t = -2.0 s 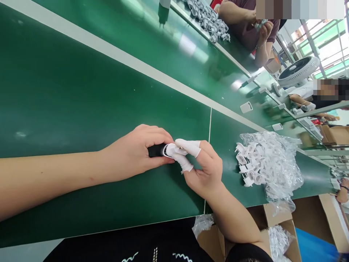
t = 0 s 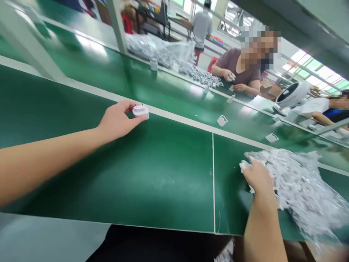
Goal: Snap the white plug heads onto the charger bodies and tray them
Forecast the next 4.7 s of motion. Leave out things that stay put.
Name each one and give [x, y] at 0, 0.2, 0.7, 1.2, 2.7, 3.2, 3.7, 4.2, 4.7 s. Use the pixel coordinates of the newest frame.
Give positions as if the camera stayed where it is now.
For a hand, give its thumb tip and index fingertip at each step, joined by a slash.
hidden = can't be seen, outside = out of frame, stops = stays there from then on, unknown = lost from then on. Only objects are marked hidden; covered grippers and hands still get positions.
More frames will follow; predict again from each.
white charger body: [142, 114] [123, 90] [119, 79] [119, 79] [119, 79] [119, 79] [119, 79] [119, 79] hidden
white plug head: [140, 108] [120, 84] [117, 72] [117, 72] [117, 72] [117, 72] [117, 72] [117, 72] hidden
white charger body: [222, 120] [222, 120] [222, 120] [217, 116] [174, 164] [174, 164] [184, 157] [174, 96] [175, 99]
white plug head: [244, 166] [244, 165] [240, 154] [253, 157] [182, 163] [182, 163] [186, 151] [175, 90] [175, 94]
white plug head: hidden hidden hidden hidden hidden hidden [243, 173] [244, 166] [244, 163]
left hand: [147, 115]/[140, 109] [131, 89]/[121, 84] [154, 80]/[125, 65] [214, 119]/[208, 111] [185, 167]/[185, 165] [184, 168]/[184, 165] [187, 159]/[184, 153] [174, 90]/[168, 95] [216, 121]/[209, 109]
right hand: [245, 165]/[248, 159] [244, 171]/[241, 162] [234, 154]/[239, 151] [236, 149]/[231, 152] [190, 164]/[180, 159] [192, 164]/[180, 163] [240, 170]/[247, 162] [247, 173]/[247, 169] [247, 167]/[245, 166]

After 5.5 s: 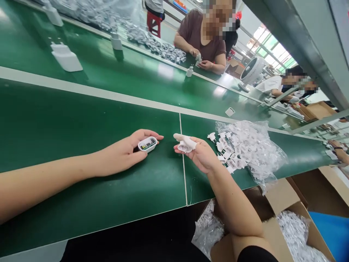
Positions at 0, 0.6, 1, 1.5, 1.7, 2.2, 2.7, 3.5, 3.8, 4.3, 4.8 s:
white charger body: [148, 144] [125, 148] [120, 151] [123, 151] [123, 151] [114, 158] [114, 158] [119, 158] [119, 158] [127, 141] [89, 61]
white plug head: [185, 146] [143, 137] [134, 137] [147, 155] [150, 150] [120, 154] [113, 154] [122, 154] [124, 153] [128, 132] [85, 52]
left hand: [146, 151]/[157, 136] [140, 161]/[146, 148] [140, 161]/[148, 154] [140, 161]/[147, 153] [139, 161]/[147, 154] [141, 162]/[147, 159] [142, 162]/[148, 160] [141, 161]/[145, 160] [142, 162]/[145, 161] [143, 146]/[146, 137] [112, 69]/[95, 63]
right hand: [178, 142]/[175, 138] [161, 142]/[167, 142] [166, 142]/[168, 115] [161, 153]/[160, 139] [159, 152]/[162, 151] [143, 154]/[133, 152] [141, 152]/[131, 153] [153, 152]/[142, 154] [156, 155]/[148, 161] [188, 136]/[189, 121] [205, 132]/[205, 131]

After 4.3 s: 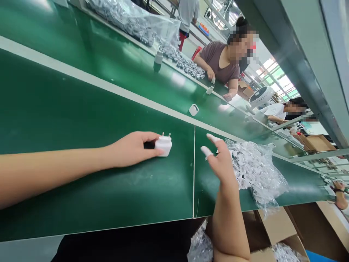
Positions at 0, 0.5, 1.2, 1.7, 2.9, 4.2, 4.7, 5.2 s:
white charger body: [163, 148] [138, 73] [127, 73] [127, 73] hidden hidden hidden hidden
white plug head: [165, 140] [138, 67] [123, 64] [123, 64] hidden hidden hidden hidden
white charger body: [194, 110] [194, 110] [190, 107] [169, 161] [157, 161] [161, 159] [164, 164] [162, 167]
white plug head: hidden [218, 150] [200, 152] [179, 160] [164, 160] [172, 160] [176, 165] [176, 170]
left hand: [166, 152]/[166, 143] [147, 79]/[134, 71] [184, 110]/[181, 102] [168, 174]/[172, 152] [167, 165]/[170, 167] [170, 166]/[174, 163] [161, 174]/[179, 160] [162, 172]/[180, 162]
right hand: [203, 148]/[206, 135] [216, 147]/[216, 146] [201, 152]/[203, 140] [185, 162]/[182, 160] [169, 160]/[164, 157] [166, 165]/[172, 145] [176, 167]/[176, 161] [176, 169]/[175, 163]

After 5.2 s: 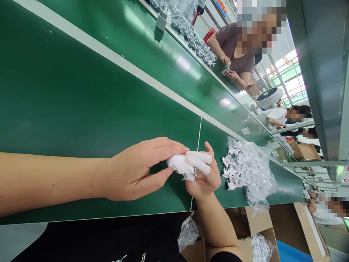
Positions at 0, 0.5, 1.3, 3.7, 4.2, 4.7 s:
white charger body: [174, 162] [173, 160] [172, 167] hidden [183, 51] [183, 51]
white plug head: [185, 166] [182, 162] [183, 155] hidden [174, 36] [174, 36]
white charger body: [246, 131] [246, 131] [246, 131] [246, 131] [246, 131] [264, 127]
left hand: [170, 166]/[191, 158] [172, 146]/[184, 165] [173, 149]/[169, 180] unknown
right hand: [184, 164]/[185, 158] [176, 165]/[186, 159] [179, 171]/[190, 154] [217, 149]/[222, 142] [224, 140]/[224, 130] [233, 136]/[227, 130]

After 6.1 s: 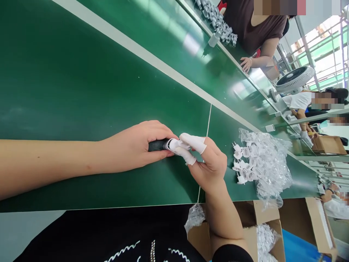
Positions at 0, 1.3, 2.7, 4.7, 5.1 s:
white charger body: [161, 145] [164, 145] [171, 154] [191, 83] [159, 5]
white plug head: [175, 146] [173, 144] [180, 163] [211, 70] outside
left hand: [174, 152]/[178, 147] [173, 151]/[175, 150] [164, 152]/[179, 146] [178, 84]/[170, 72] [155, 19]/[144, 10]
right hand: [181, 146]/[179, 135] [177, 145]/[173, 139] [181, 154]/[183, 145] [232, 141]/[241, 133] [232, 149]/[231, 140]

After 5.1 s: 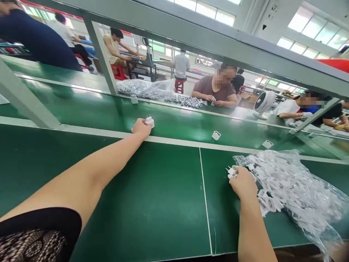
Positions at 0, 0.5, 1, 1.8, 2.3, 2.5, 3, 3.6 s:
white charger body: [216, 135] [216, 135] [208, 144] [168, 182] [157, 183] [158, 184] [160, 184] [161, 184]
white plug head: [232, 172] [231, 161] [222, 161] [187, 182] [174, 183] [172, 185] [175, 185] [175, 184]
left hand: [153, 121]/[148, 120] [204, 131]/[200, 128] [202, 143]/[202, 140] [179, 194]/[181, 184] [176, 190]/[181, 189] [175, 190]/[180, 192] stops
right hand: [235, 176]/[232, 168] [224, 162]/[228, 153] [226, 161]/[215, 156] [184, 182]/[186, 177] [179, 182]/[174, 178] [177, 184]/[171, 181] [183, 183]/[175, 181] [183, 182]/[176, 181]

